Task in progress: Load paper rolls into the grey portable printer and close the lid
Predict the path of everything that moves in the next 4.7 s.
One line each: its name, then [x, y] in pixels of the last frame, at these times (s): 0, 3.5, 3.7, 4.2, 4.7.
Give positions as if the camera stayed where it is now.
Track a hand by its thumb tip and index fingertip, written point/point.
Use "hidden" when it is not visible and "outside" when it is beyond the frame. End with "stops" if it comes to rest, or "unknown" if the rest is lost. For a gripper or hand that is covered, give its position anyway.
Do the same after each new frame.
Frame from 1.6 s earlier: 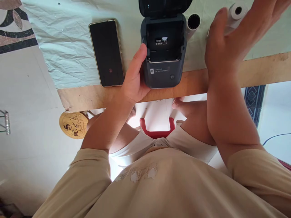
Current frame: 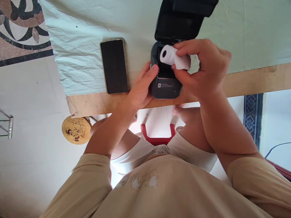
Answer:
white paper roll with narrow core: [175, 58] [165, 98] [166, 96] [167, 91] [166, 91]
left hand: [157, 63]/[166, 63] [157, 68]/[161, 63] [158, 67]/[162, 62] [155, 67]/[161, 66] [153, 66]/[159, 68]

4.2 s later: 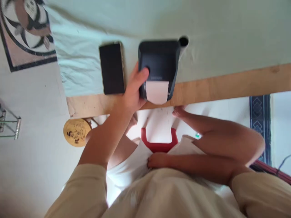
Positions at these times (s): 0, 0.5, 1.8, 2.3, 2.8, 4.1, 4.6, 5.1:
grey portable printer: [159, 70] [158, 71] [156, 67] [158, 67] [160, 64] [160, 66] [155, 62] [153, 62]
white paper roll with narrow core: [157, 91] [157, 92] [156, 89] [156, 89] [161, 68] [217, 36] [209, 38] [209, 38]
left hand: [147, 69]/[154, 67] [145, 68]/[152, 70] [136, 60]/[152, 61] [139, 61]/[153, 62] [145, 63]/[156, 63] [143, 65]/[153, 66] [134, 62]/[151, 60] [132, 61]/[151, 63]
right hand: [152, 174]/[150, 168] [149, 166]/[148, 160] [170, 68]/[165, 60] [170, 81]/[167, 60] [182, 32]/[181, 37] [199, 48]/[207, 37] [201, 50]/[212, 16] [178, 57]/[175, 31]

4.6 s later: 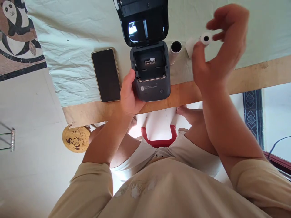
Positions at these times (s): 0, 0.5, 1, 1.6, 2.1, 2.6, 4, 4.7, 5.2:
grey portable printer: [150, 68] [148, 67] [154, 69] [156, 71] [155, 67] [157, 73] [157, 72] [162, 72] [160, 72]
thin paper roll with wide black core: [175, 51] [173, 47] [166, 56] [157, 68] [156, 75] [159, 90] [157, 94] [164, 73] [164, 77]
left hand: [130, 68]/[147, 66] [128, 68]/[147, 68] [138, 70]/[149, 68] [143, 70]/[150, 67] [154, 82]/[149, 71] [156, 86]/[150, 72] [133, 68]/[154, 66] [150, 73]/[157, 73] [155, 76]/[158, 72]
right hand: [194, 53]/[203, 21] [172, 60]/[168, 35] unknown

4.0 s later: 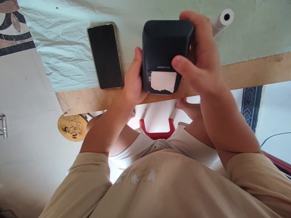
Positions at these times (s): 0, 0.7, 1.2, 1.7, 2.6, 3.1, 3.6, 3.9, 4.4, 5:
grey portable printer: [165, 54] [172, 54] [170, 53] [163, 50] [162, 49] [163, 49] [165, 51] [166, 55] [164, 45] [168, 52]
thin paper roll with wide black core: [163, 81] [174, 55] [172, 62] [229, 24] [189, 46] stops
white paper roll with narrow core: [223, 21] [223, 21] [223, 21] [223, 21] [223, 21] [213, 18] [199, 14] [176, 39] [163, 57] [168, 61]
left hand: [138, 47]/[163, 46] [158, 54]/[165, 55] [164, 58]/[167, 53] [144, 46]/[162, 48] [143, 45]/[161, 48] [145, 46]/[162, 46] [151, 48]/[163, 50] [155, 51]/[165, 50] [156, 55]/[158, 53] [166, 78]/[153, 33]

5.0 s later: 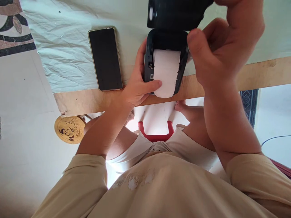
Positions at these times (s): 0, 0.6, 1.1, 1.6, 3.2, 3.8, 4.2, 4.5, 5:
grey portable printer: [167, 56] [166, 56] [163, 59] [162, 59] [164, 56] [163, 50] [160, 54] stops
white paper roll with narrow core: [166, 64] [164, 81] [159, 88] [162, 87] [164, 60] [168, 68] [255, 20] [233, 30] [220, 34]
left hand: [164, 81]/[153, 38] [165, 81]/[150, 33] [151, 57]/[161, 46] [153, 54]/[159, 48] [147, 54]/[158, 59] [154, 59]/[161, 56] [147, 53]/[158, 54] [144, 51]/[158, 54] [139, 50]/[160, 53]
right hand: [195, 34]/[200, 4] [181, 68]/[171, 47] [171, 70]/[169, 45] [174, 68]/[167, 54] [204, 16]/[210, 25] [178, 81]/[176, 60] [250, 22]/[248, 16] [215, 38]/[228, 26] [215, 58]/[229, 5]

